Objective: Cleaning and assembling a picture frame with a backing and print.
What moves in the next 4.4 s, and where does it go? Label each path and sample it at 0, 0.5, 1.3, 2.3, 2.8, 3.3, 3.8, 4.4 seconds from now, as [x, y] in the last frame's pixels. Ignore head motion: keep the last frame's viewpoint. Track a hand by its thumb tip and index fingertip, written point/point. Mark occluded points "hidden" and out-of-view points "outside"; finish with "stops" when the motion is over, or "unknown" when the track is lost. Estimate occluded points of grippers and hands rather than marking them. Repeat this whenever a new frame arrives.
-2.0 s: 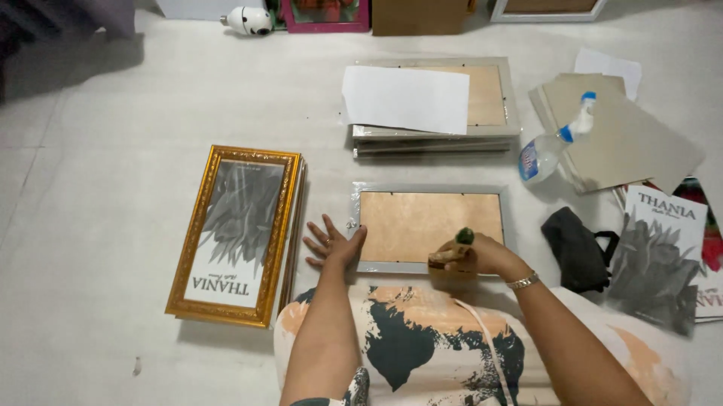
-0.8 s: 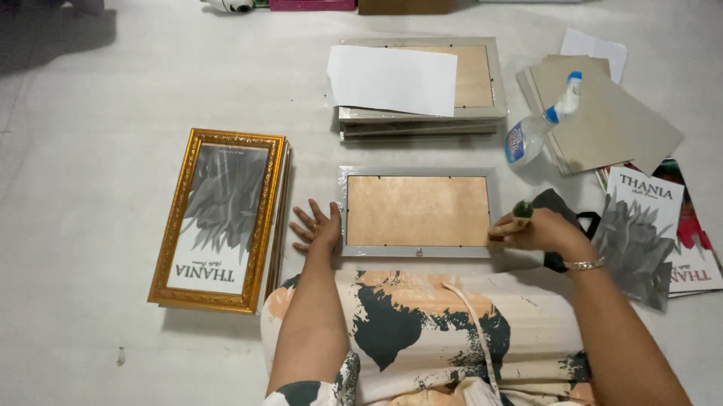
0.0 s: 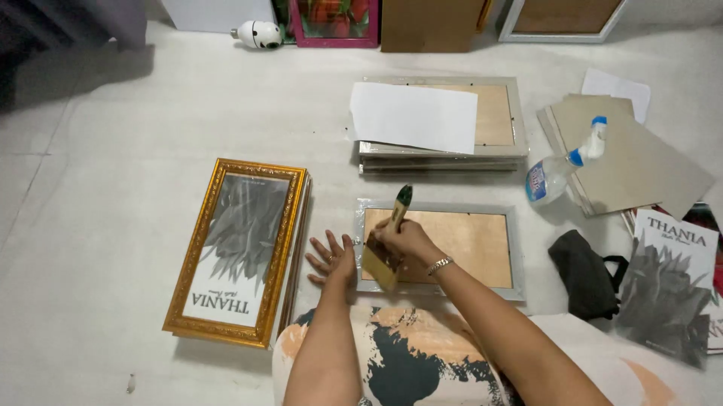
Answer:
wide paintbrush with green-tipped handle: [390, 239] [390, 227] [492, 217] [462, 265] [475, 211] [463, 198] [425, 233] [408, 232]
right hand: [373, 240]/[375, 233] [382, 220]/[380, 224] [488, 224]/[483, 210] [452, 276]/[443, 263] [462, 215]/[459, 202] [445, 197]/[451, 195] [409, 242]/[406, 229] [392, 242]/[389, 229]

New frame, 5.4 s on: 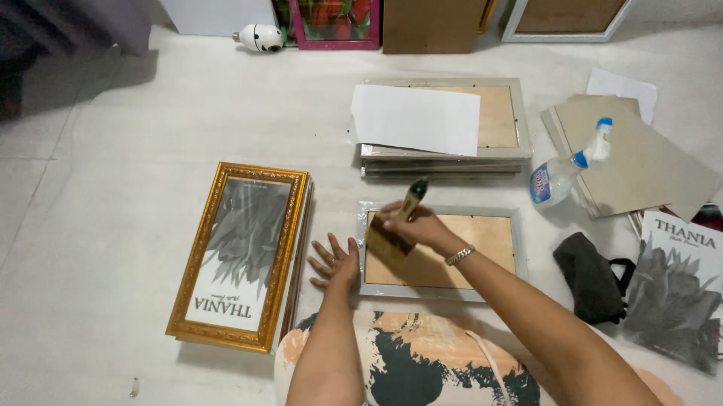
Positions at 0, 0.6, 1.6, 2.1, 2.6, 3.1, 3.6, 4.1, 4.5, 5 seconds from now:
wide paintbrush with green-tipped handle: [399, 222] [408, 188] [393, 203] [530, 211] [397, 235] [505, 239] [437, 253] [458, 257] [412, 266] [507, 260]
right hand: [383, 227]/[383, 209] [390, 187]/[395, 177] [370, 201]/[383, 197] [519, 211]/[530, 212] [386, 240]/[387, 219] [487, 239]/[501, 231] [421, 258]/[427, 239] [444, 257]/[453, 243] [392, 271]/[395, 245] [515, 263]/[500, 239]

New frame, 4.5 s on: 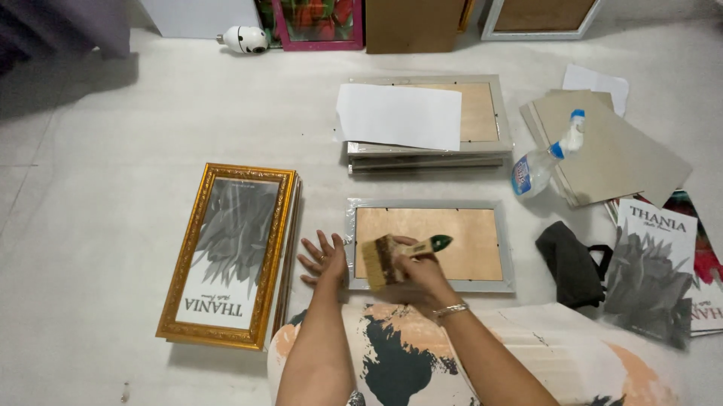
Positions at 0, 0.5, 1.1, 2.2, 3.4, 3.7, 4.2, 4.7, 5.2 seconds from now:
wide paintbrush with green-tipped handle: [400, 256] [490, 247] [434, 265] [454, 241] [416, 201] [393, 230] [372, 255] [365, 197] [523, 217]
right hand: [381, 261]/[382, 236] [496, 249]/[482, 227] [428, 270]/[423, 249] [454, 241]/[453, 228] [408, 204]/[413, 198] [390, 236]/[389, 227] [369, 255]/[367, 246] [356, 198]/[363, 193] [516, 216]/[522, 218]

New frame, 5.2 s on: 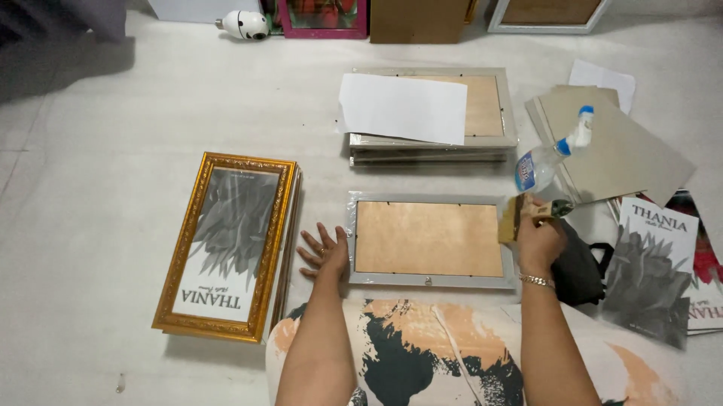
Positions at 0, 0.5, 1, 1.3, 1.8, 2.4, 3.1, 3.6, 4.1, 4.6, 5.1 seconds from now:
wide paintbrush with green-tipped handle: [531, 213] [388, 230] [499, 235] [382, 252] [571, 236] [545, 241] [546, 234] stops
gold picture frame with brown backing: [428, 239] [428, 239] [428, 239] [428, 239] [428, 239] [428, 239] [430, 237] [429, 238] [445, 203] [441, 224] [431, 240]
left hand: [338, 227]/[318, 227] [336, 227]/[318, 227] [339, 227]/[319, 227] [336, 229]/[320, 228] [339, 226]/[320, 226] [338, 228]/[319, 226] [340, 227]/[319, 224] [347, 232]/[342, 227] [352, 217]/[343, 198] [318, 212]/[339, 214] [348, 220]/[343, 223]
right hand: [523, 212]/[530, 214] [386, 229]/[393, 220] [487, 230]/[495, 222] [375, 251]/[381, 238] [556, 238]/[565, 225] [540, 253]/[524, 241] [498, 249]/[509, 230] [505, 237]/[511, 227] [530, 225]/[538, 207] [544, 220]/[533, 224] [505, 236]/[511, 233]

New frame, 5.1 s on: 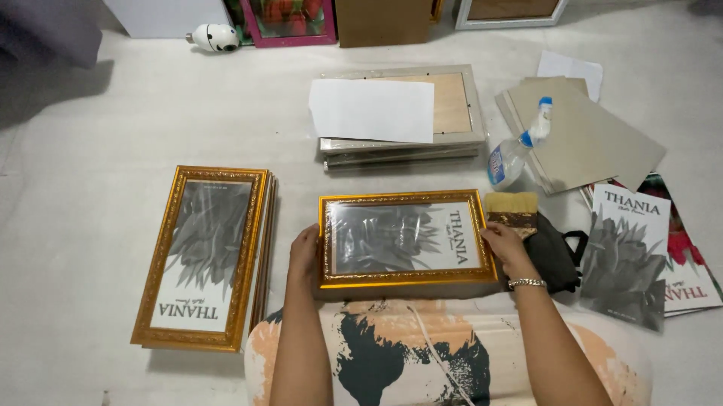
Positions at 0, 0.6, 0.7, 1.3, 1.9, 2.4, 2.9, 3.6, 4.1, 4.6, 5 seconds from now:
wide paintbrush with green-tipped handle: [514, 227] [514, 227] [514, 230] [539, 235] [515, 236] [492, 189] [491, 196] [348, 253] [350, 220] [348, 196] [351, 199]
left hand: [320, 225]/[317, 228] [333, 234]/[318, 230] [332, 237]/[315, 234] [320, 240]/[290, 239] [325, 236]/[291, 239] [328, 237]/[291, 239] [327, 237]/[291, 239] [311, 234]/[291, 239] stops
right hand: [479, 229]/[486, 225] [501, 228]/[507, 226] [510, 240]/[522, 239] [543, 236]/[568, 233] [496, 233]/[500, 224] [477, 188]/[484, 175] [483, 207]/[488, 178] [351, 262]/[347, 247] [343, 224]/[350, 220] [340, 203]/[346, 195] [349, 200]/[352, 187]

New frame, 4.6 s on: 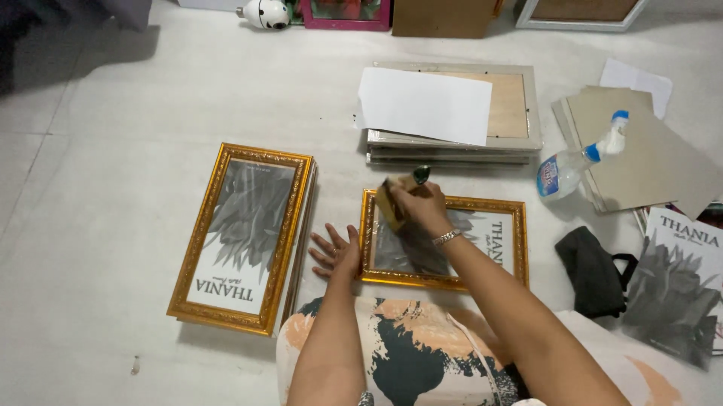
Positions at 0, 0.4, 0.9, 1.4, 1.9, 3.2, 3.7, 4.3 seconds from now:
wide paintbrush with green-tipped handle: [401, 193] [404, 196] [554, 205] [376, 220] [491, 248] [518, 268] [524, 261] [482, 262]
right hand: [389, 198]/[394, 191] [398, 197]/[401, 184] [542, 209]/[552, 213] [373, 218]/[376, 212] [478, 241]/[486, 237] [507, 267]/[513, 255] [523, 262]/[517, 249] [480, 269]/[472, 256]

